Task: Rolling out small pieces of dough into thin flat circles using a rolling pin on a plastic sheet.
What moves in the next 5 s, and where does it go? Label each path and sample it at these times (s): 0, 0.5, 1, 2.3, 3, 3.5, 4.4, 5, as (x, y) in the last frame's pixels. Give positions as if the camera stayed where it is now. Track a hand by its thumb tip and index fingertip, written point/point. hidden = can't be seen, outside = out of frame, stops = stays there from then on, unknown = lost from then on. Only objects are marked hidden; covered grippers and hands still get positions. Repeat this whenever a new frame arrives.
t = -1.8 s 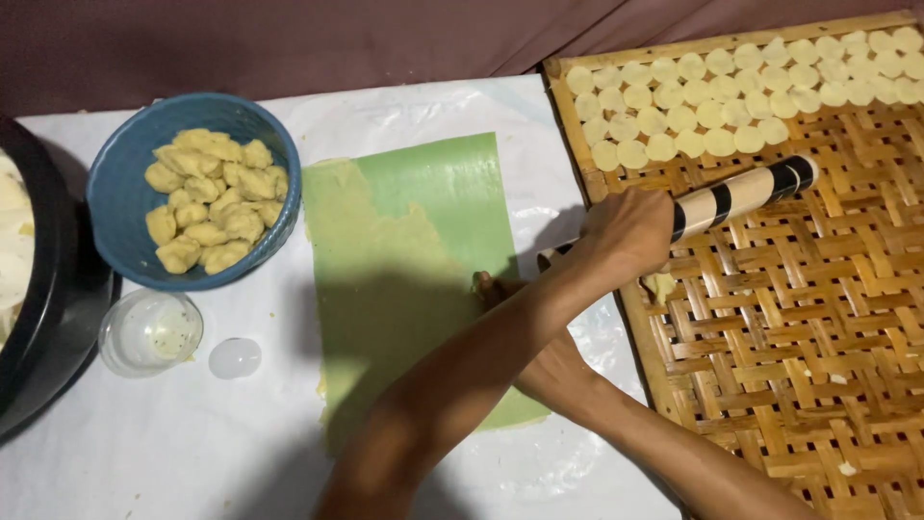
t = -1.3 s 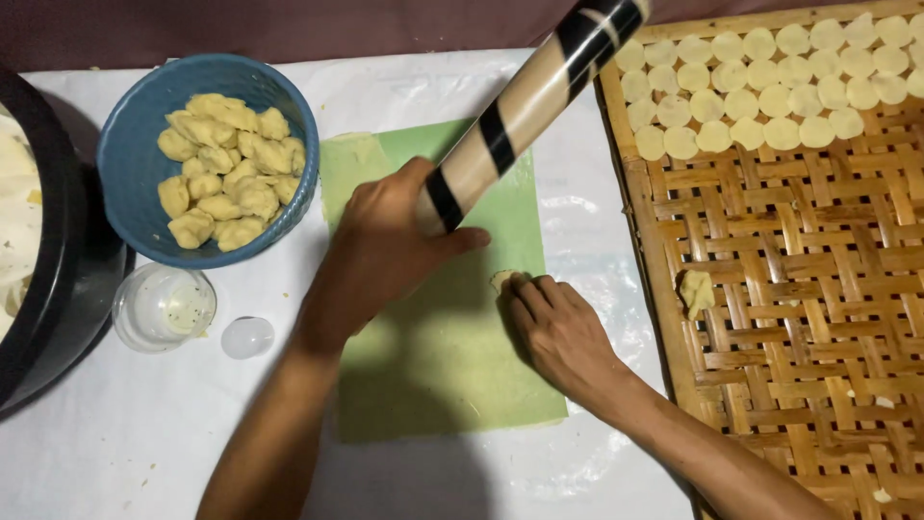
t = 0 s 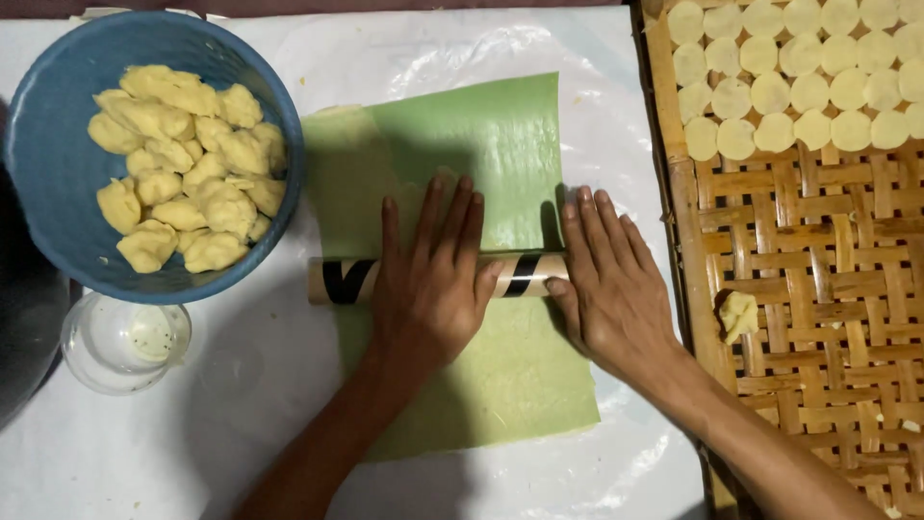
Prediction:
black-striped rolling pin: (465, 277) (461, 261) (484, 321) (486, 266) (478, 272) (474, 248) (469, 209) (470, 214)
green plastic sheet: (450, 267) (450, 267) (450, 267) (460, 313) stops
lump of scrap dough: (738, 315) (738, 315) (738, 315) (738, 315) (738, 315) (738, 315) (739, 283) (714, 253)
left hand: (504, 263)/(478, 196) (491, 219)/(471, 160) (517, 343)/(487, 286) (535, 211)/(490, 123) (510, 295)/(503, 251) (514, 204)/(488, 141) (506, 141)/(459, 73) (500, 146)/(451, 73)
right hand: (554, 282)/(567, 207) (548, 226)/(548, 168) (529, 143)/(578, 48) (571, 200)/(589, 129) (561, 304)/(566, 261) (559, 214)/(567, 152) (721, 299)/(747, 287) (736, 264)/(752, 218)

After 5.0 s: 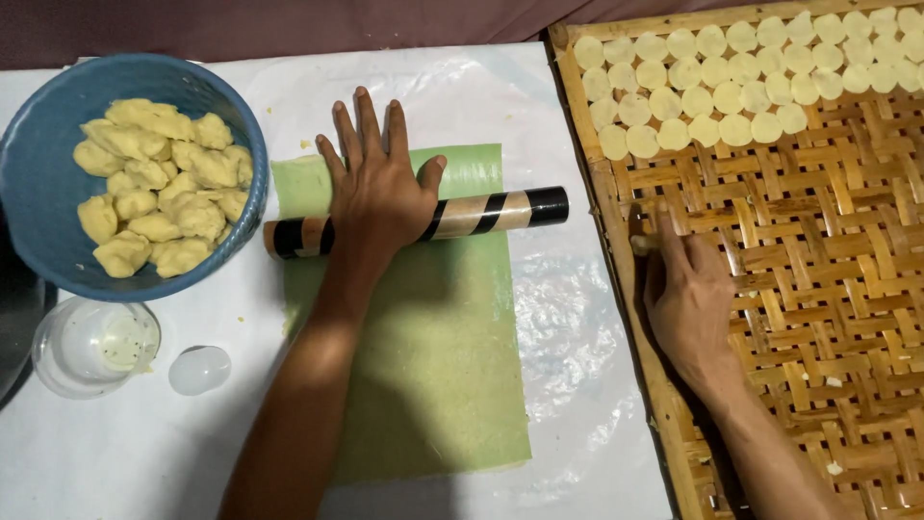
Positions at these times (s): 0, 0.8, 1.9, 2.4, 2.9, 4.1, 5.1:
black-striped rolling pin: (419, 222) (418, 215) (431, 219) (433, 216) (441, 233) (438, 234) (423, 272)
lump of scrap dough: (641, 243) (657, 274) stops
small dough piece: hidden (665, 340) (504, 253) (516, 255) (490, 264) stops
left hand: (438, 159)/(391, 101) (438, 152)/(392, 101) (462, 241)/(455, 197) (454, 235)/(450, 189) (472, 256)/(469, 205) (473, 239)/(460, 182) (472, 316)/(468, 257)
right hand: (663, 252)/(665, 207) (669, 315)/(678, 238) (504, 278)/(494, 243) (508, 246)/(512, 241) (513, 294)/(508, 246) (512, 176)/(525, 131) (503, 225)/(506, 167)

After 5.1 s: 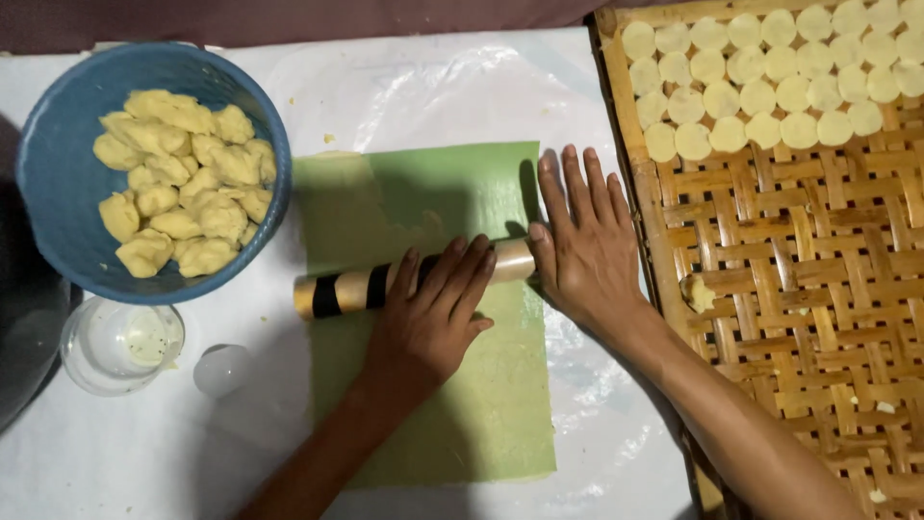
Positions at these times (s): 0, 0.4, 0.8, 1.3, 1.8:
left hand: (497, 317)/(496, 258) (498, 202)/(467, 146) (493, 256)/(463, 194) (496, 250)/(463, 190) (489, 216)/(446, 154)
right hand: (534, 224)/(540, 160) (519, 173)/(553, 107) (523, 226)/(540, 158) (520, 224)/(535, 160) (518, 193)/(552, 128)

